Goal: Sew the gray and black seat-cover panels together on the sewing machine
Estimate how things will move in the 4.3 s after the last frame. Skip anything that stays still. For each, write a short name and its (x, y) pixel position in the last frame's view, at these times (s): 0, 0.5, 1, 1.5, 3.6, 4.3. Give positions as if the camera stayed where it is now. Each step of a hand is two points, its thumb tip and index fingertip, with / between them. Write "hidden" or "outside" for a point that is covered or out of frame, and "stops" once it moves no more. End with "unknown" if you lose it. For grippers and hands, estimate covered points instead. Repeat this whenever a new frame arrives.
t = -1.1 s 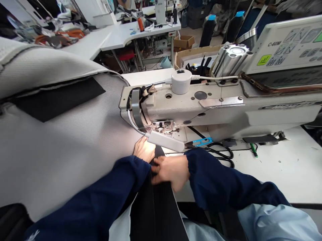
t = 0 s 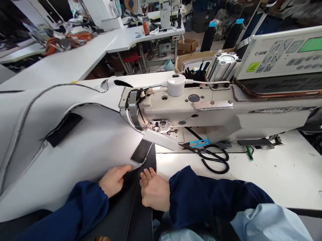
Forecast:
gray and black seat cover: (83, 154) (84, 154) (83, 152) (80, 152) (80, 162) (85, 145)
left hand: (116, 181)/(128, 179) (112, 186)/(124, 183) (151, 149)/(151, 145) (152, 146)/(151, 141) (148, 163)/(151, 151) (149, 145)/(150, 146)
right hand: (141, 187)/(139, 180) (142, 185)/(140, 177) (142, 185)/(140, 178) (143, 191)/(138, 185) (136, 183)/(140, 204) (146, 164)/(144, 161)

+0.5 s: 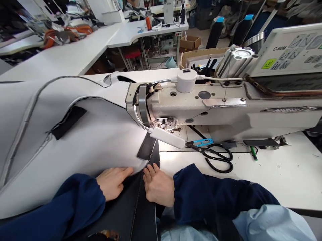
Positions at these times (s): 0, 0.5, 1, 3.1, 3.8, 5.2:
gray and black seat cover: (86, 151) (84, 149) (81, 149) (82, 159) (87, 141) (91, 139)
left hand: (115, 184)/(126, 181) (153, 147)/(153, 144) (155, 144)/(154, 139) (151, 161)/(154, 149) (151, 143)/(152, 144) (128, 197)/(139, 189)
right hand: (144, 183)/(142, 175) (144, 183)/(142, 176) (145, 189)/(140, 183) (139, 181)/(143, 202) (148, 162)/(146, 159) (142, 192)/(142, 176)

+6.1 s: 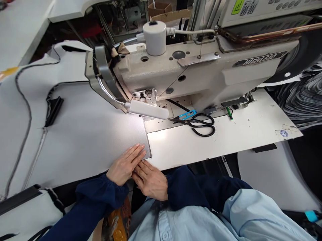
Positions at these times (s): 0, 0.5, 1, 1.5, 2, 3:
gray and black seat cover: (65, 137) (59, 137) (54, 127) (53, 119) (40, 113) (38, 130)
left hand: (132, 160)/(145, 152) (131, 157)/(144, 151) (134, 143)/(140, 138) (133, 129)/(138, 125) (132, 119)/(132, 121) (101, 128)/(100, 117)
right hand: (133, 181)/(130, 173) (148, 166)/(143, 161) (145, 152)/(139, 146) (143, 137)/(138, 133) (143, 136)/(139, 133) (148, 135)/(140, 133)

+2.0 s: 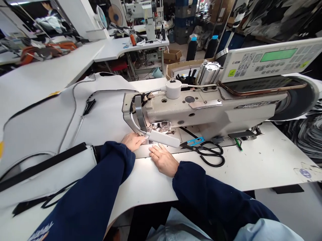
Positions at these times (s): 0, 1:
gray and black seat cover: (75, 131) (65, 143)
left hand: (143, 139)/(142, 142) (115, 146)/(116, 135)

